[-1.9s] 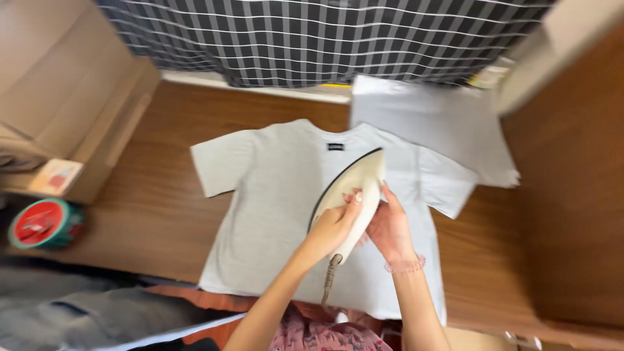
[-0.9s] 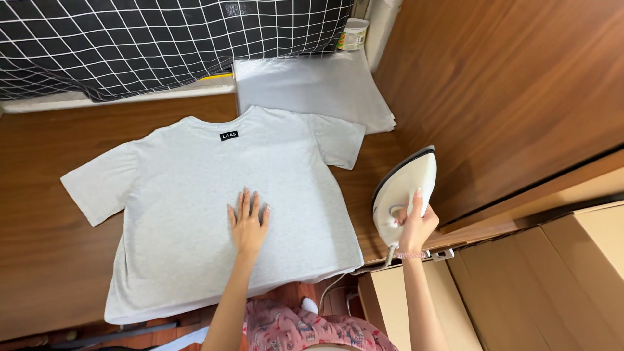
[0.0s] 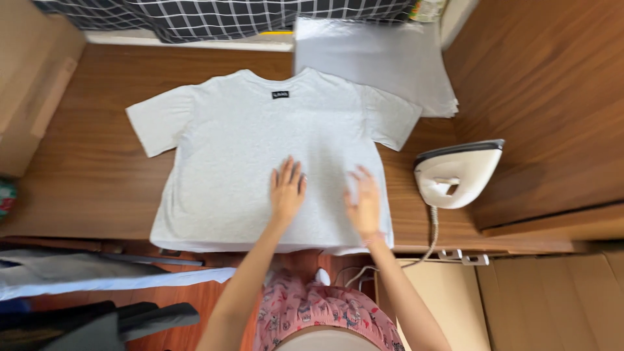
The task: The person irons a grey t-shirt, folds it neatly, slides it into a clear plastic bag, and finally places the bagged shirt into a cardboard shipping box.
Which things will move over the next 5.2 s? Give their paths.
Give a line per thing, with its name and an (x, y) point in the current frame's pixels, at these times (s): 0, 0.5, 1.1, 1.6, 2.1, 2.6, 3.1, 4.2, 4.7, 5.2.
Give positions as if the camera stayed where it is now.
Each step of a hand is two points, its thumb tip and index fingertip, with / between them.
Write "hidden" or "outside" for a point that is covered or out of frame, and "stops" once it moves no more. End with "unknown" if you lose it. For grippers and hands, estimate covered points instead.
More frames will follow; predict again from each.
left hand: (304, 179)/(300, 164) (278, 189)/(271, 172) (273, 179)/(264, 164) (202, 185)/(189, 172) (219, 197)/(212, 183) (164, 209)/(157, 193) (160, 233)/(151, 231) (169, 161)/(161, 154) (198, 176)/(189, 163) (259, 189)/(251, 172)
right hand: (349, 190)/(350, 176) (291, 152)/(295, 134) (279, 181)/(281, 161) (357, 195)/(372, 179) (363, 194)/(375, 180) (368, 197)/(377, 186) (380, 237)/(397, 237) (346, 173)/(358, 160) (323, 178)/(330, 163) (271, 192)/(273, 171)

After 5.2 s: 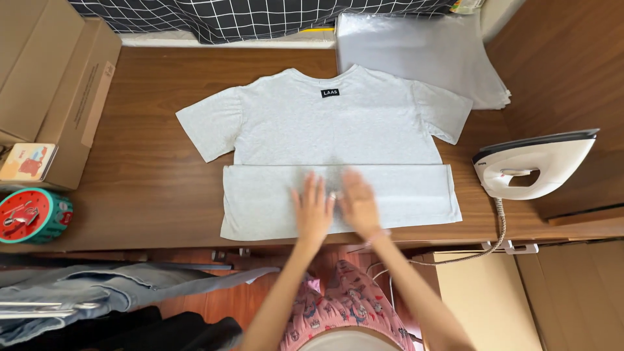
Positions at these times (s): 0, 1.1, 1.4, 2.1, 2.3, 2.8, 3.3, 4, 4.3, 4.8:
white electric iron: (532, 165) (531, 168) (526, 164) (376, 208) (377, 207) (464, 212) (395, 210) (473, 212) (442, 214) (406, 206)
left hand: (334, 194)/(324, 178) (342, 191)/(337, 174) (340, 194)/(337, 177) (346, 189)/(342, 171) (350, 192)/(346, 174) (354, 198)/(348, 179) (350, 191)/(347, 175) (345, 201)/(338, 179) (344, 192)/(337, 193) (351, 193)/(345, 175)
right hand: (339, 197)/(342, 175) (509, 192)/(529, 195) (517, 161)/(524, 166) (358, 190)/(356, 190) (363, 188)/(363, 189) (462, 187)/(463, 191) (376, 190)/(375, 190) (470, 189)/(471, 195) (436, 180)/(419, 199) (393, 180)/(386, 188)

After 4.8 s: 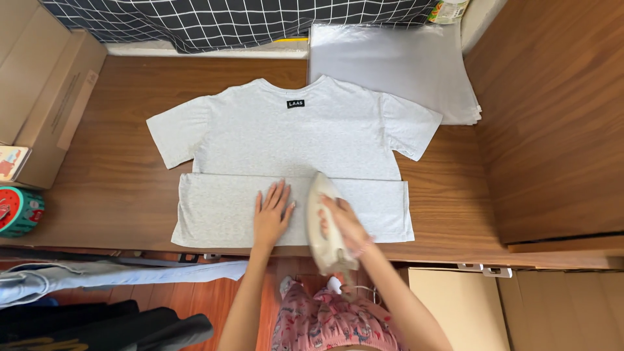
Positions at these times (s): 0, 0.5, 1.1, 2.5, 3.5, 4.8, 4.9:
white electric iron: (330, 223) (406, 235) (324, 264) (315, 231) (360, 247) (336, 246) (320, 236)
left hand: (294, 205)/(291, 187) (292, 206)/(289, 189) (282, 199)/(283, 185) (287, 223)/(288, 202) stops
right hand: (320, 196)/(320, 203) (409, 203)/(405, 209) (307, 243)/(315, 239) (298, 203)/(303, 206) (341, 230)/(349, 203) (317, 224)/(313, 206) (302, 212)/(300, 196)

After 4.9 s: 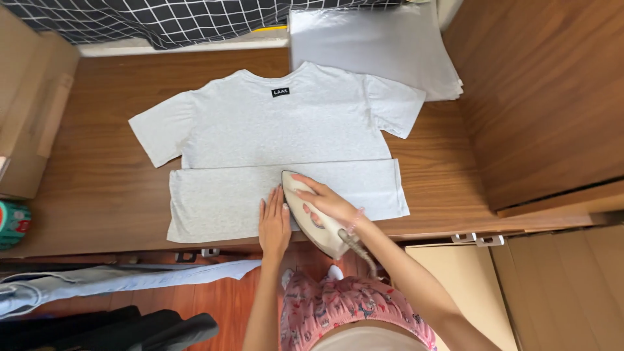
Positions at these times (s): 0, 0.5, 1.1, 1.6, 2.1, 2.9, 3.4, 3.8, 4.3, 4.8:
white electric iron: (317, 214) (402, 207) (409, 204) (426, 202) (408, 209) (315, 200) (251, 206) (174, 215) (271, 210) (152, 216)
left hand: (285, 206)/(283, 188) (287, 206)/(281, 190) (288, 206)/(283, 191) (289, 206)/(284, 191) (382, 202)/(387, 204) (344, 204)/(340, 202) (265, 196)/(267, 202) (185, 194)/(188, 205) (291, 193)/(290, 204) (156, 195)/(160, 208)
right hand: (297, 192)/(293, 177) (402, 181)/(402, 168) (408, 177)/(406, 161) (424, 173)/(425, 160) (420, 179)/(418, 163) (359, 176)/(363, 162) stops

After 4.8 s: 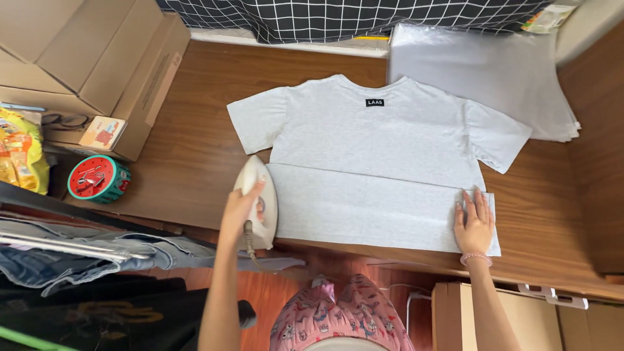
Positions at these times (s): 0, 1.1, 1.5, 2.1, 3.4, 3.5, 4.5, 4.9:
white electric iron: (255, 203) (258, 207) (324, 224) (321, 240) (270, 270) (260, 268) (254, 257) (332, 240)
left hand: (265, 183)/(262, 196) (262, 186)/(264, 201) (348, 210)/(339, 220) (332, 228)/(329, 238) (276, 254)/(274, 264) (265, 248)/(264, 261) (261, 237)/(256, 246) (350, 221)/(342, 229)

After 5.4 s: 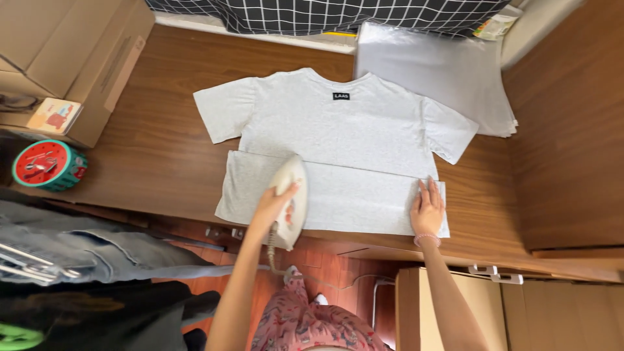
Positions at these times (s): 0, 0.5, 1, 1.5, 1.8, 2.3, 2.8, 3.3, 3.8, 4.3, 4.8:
white electric iron: (286, 202) (254, 185) (419, 199) (525, 219) (533, 208) (535, 200) stops
light grey t-shirt: (335, 154) (335, 154) (335, 154) (335, 154) (335, 154) (335, 154) (335, 154) (335, 154) (335, 154) (335, 157) (335, 173)
left hand: (299, 185)/(294, 196) (283, 173)/(276, 185) (432, 211)/(425, 217) (420, 204)/(418, 187) (420, 206)/(419, 189) (417, 207)/(419, 191) (367, 196)/(363, 178) (285, 184)/(275, 170) (251, 184)/(237, 171) (243, 192)/(224, 190) (210, 185)/(222, 180)
right hand: (418, 195)/(419, 183) (412, 198)/(413, 189) (458, 181)/(430, 187) (552, 209)/(525, 225) (561, 204)/(535, 217) (545, 210)/(528, 211) (570, 218)/(572, 218) (444, 210)/(453, 195) (421, 214)/(448, 212) (424, 214)/(435, 217) (491, 230)/(478, 222)

